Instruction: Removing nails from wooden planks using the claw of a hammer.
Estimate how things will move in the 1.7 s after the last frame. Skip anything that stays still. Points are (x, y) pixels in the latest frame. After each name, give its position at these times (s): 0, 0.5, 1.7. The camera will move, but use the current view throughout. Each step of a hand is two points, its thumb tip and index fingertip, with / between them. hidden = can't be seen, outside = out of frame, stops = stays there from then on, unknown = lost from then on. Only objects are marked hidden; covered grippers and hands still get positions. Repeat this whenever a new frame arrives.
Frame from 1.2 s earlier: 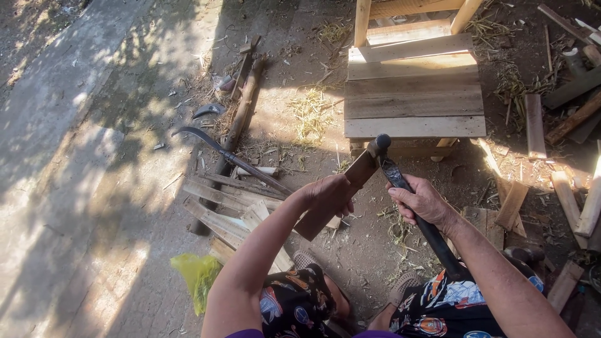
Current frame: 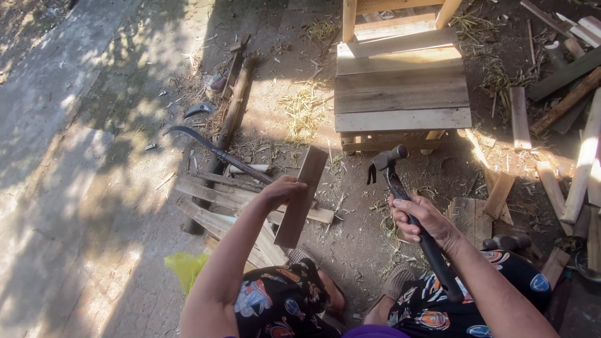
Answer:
claw hammer with black handle: (413, 218) (424, 227) (400, 244)
short wooden plank: (301, 196) (274, 218) (327, 224)
left hand: (312, 186)/(309, 189) (265, 211)/(266, 210) (343, 183)/(354, 179)
right hand: (395, 199)/(396, 205) (403, 217)/(400, 201) (384, 230)/(372, 216)

